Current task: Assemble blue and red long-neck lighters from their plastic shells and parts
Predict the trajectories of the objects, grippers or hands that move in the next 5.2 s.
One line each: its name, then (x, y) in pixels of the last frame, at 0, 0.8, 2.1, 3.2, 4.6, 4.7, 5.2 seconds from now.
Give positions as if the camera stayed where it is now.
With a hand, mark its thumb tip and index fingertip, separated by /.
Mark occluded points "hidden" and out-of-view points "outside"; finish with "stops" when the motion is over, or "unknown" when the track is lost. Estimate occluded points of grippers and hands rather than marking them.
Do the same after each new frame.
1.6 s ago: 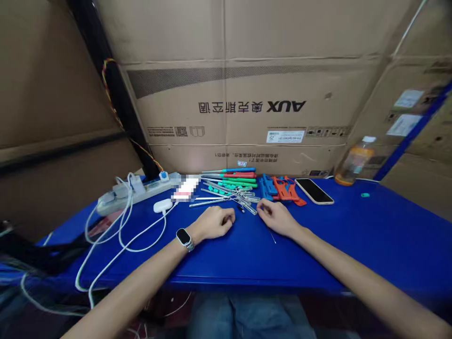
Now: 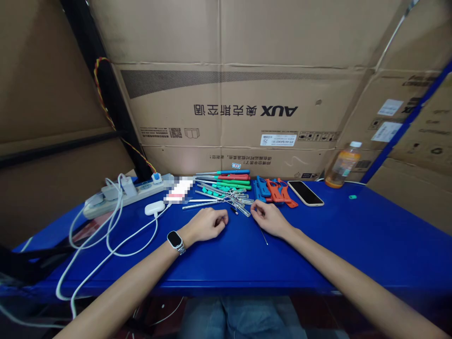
blue plastic lighter shell half: (261, 188) (261, 188) (262, 189) (261, 192) (228, 213) (224, 207) (230, 218)
blue plastic lighter shell half: hidden hidden hidden (255, 183) (207, 198) (202, 195) (235, 191)
left hand: (221, 223)/(226, 226) (221, 223)/(226, 226) (250, 202)/(253, 203) (242, 192)/(241, 192) (213, 199)/(210, 202) (206, 195)/(203, 198) (222, 183)/(216, 189)
right hand: (254, 211)/(254, 214) (253, 211)/(254, 213) (267, 191)/(267, 190) (262, 198)/(263, 187) (241, 203)/(236, 201) (239, 208)/(235, 207) (245, 201)/(247, 190)

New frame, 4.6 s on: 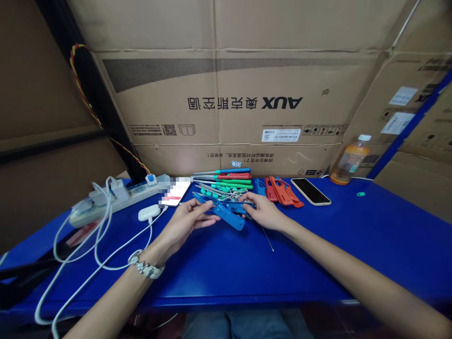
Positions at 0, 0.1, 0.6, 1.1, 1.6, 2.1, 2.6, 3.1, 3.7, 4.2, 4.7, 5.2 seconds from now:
blue plastic lighter shell half: (206, 202) (200, 199) (236, 194) (263, 188) stops
left hand: (213, 202)/(209, 206) (205, 198)/(202, 201) (222, 185)/(215, 191) (246, 183)/(245, 184) (228, 188)/(229, 191) (208, 195)/(211, 196) (215, 191)/(219, 191) (222, 186)/(226, 185) (220, 187)/(228, 180) (220, 182)/(226, 175) (217, 183)/(221, 178) (220, 193)/(220, 188)
right hand: (243, 205)/(238, 203) (241, 210)/(236, 210) (247, 203)/(249, 191) (264, 193)/(266, 191) (261, 191)/(260, 187) (244, 197)/(246, 197) (240, 204)/(240, 208) (238, 202)/(239, 203) (235, 196)/(238, 184) (227, 200)/(233, 184) (227, 196)/(227, 200) (235, 201)/(237, 198)

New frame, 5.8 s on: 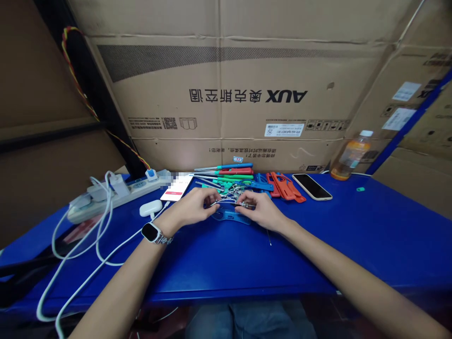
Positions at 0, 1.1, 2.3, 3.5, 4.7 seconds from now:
metal lighter neck tube with wire: (216, 202) hidden (187, 245) (191, 241) (192, 241)
left hand: (219, 205)/(219, 204) (224, 213)/(225, 215) (231, 216)/(231, 219) (239, 211)/(237, 216) (235, 223)/(233, 213)
right hand: (235, 208)/(238, 207) (233, 213)/(230, 213) (236, 214)/(234, 212) (244, 211)/(236, 208) (245, 214)/(243, 213)

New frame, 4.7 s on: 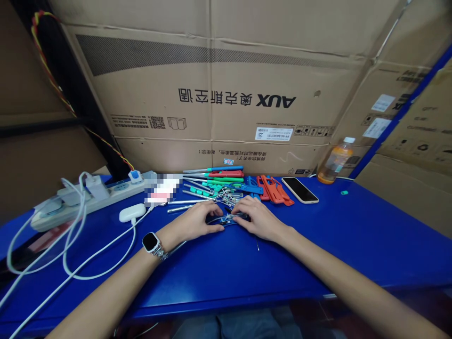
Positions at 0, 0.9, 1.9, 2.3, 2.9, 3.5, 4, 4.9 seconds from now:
metal lighter neck tube with wire: (177, 249) (177, 245) (202, 222) (204, 221) hidden hidden hidden hidden
clear lighter fuel tank: (237, 217) (238, 218) (228, 219) (227, 217) (226, 220) hidden hidden hidden
left hand: (224, 228)/(222, 218) (216, 231)/(216, 217) (197, 222)/(205, 222) (202, 222)/(207, 222) (207, 223)/(207, 225) (215, 225)/(215, 224) (214, 225)/(216, 225) (208, 227)/(209, 232)
right hand: (233, 219)/(232, 218) (236, 219)/(232, 219) (220, 223)/(216, 221) (221, 222)/(217, 220) (221, 223)/(217, 221) (221, 223)/(218, 223) (222, 225)/(219, 224) (230, 219)/(226, 224)

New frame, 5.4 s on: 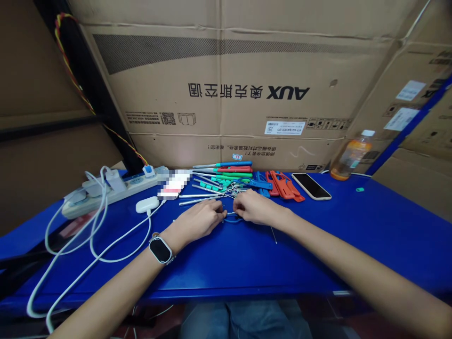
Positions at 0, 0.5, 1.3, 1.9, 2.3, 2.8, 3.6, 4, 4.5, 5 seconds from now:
metal lighter neck tube with wire: hidden hidden hidden (194, 215) (215, 214) stops
small green plastic trigger: hidden hidden hidden hidden hidden hidden hidden (228, 188) (234, 191) (234, 199)
left hand: (225, 215)/(218, 223) (219, 215)/(222, 220) (220, 216)/(221, 220) (236, 223)/(236, 216) (231, 194)/(232, 198) (224, 196)/(226, 198) (217, 196)/(218, 199) (230, 197)/(222, 190) (232, 195)/(234, 190) (230, 199)/(235, 199)
right hand: (242, 211)/(238, 216) (241, 211)/(238, 215) (240, 211)/(237, 213) (240, 211)/(237, 213) (254, 186)/(252, 182) (246, 192)/(245, 188) (225, 182)/(224, 184) (228, 182)/(232, 185) (235, 188)/(243, 193) (239, 195)/(243, 202)

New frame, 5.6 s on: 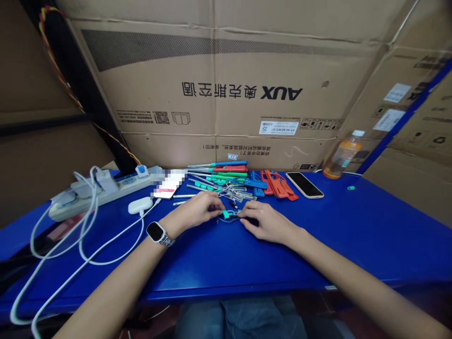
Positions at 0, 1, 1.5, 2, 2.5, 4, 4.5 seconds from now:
blue plastic lighter shell half: (256, 184) (256, 184) (256, 184) (256, 184) (256, 184) (234, 207) (233, 215)
left hand: (223, 211)/(226, 214) (225, 213)/(226, 213) (224, 216)/(224, 217) (223, 218)/(223, 221) (221, 218)/(219, 224) (218, 205)/(218, 205) (214, 215)/(216, 215)
right hand: (242, 220)/(236, 220) (242, 222)/(239, 223) (231, 216)/(231, 213) (233, 215)/(231, 216) (230, 218)/(229, 217) (238, 215)/(236, 205) (236, 222)/(233, 212)

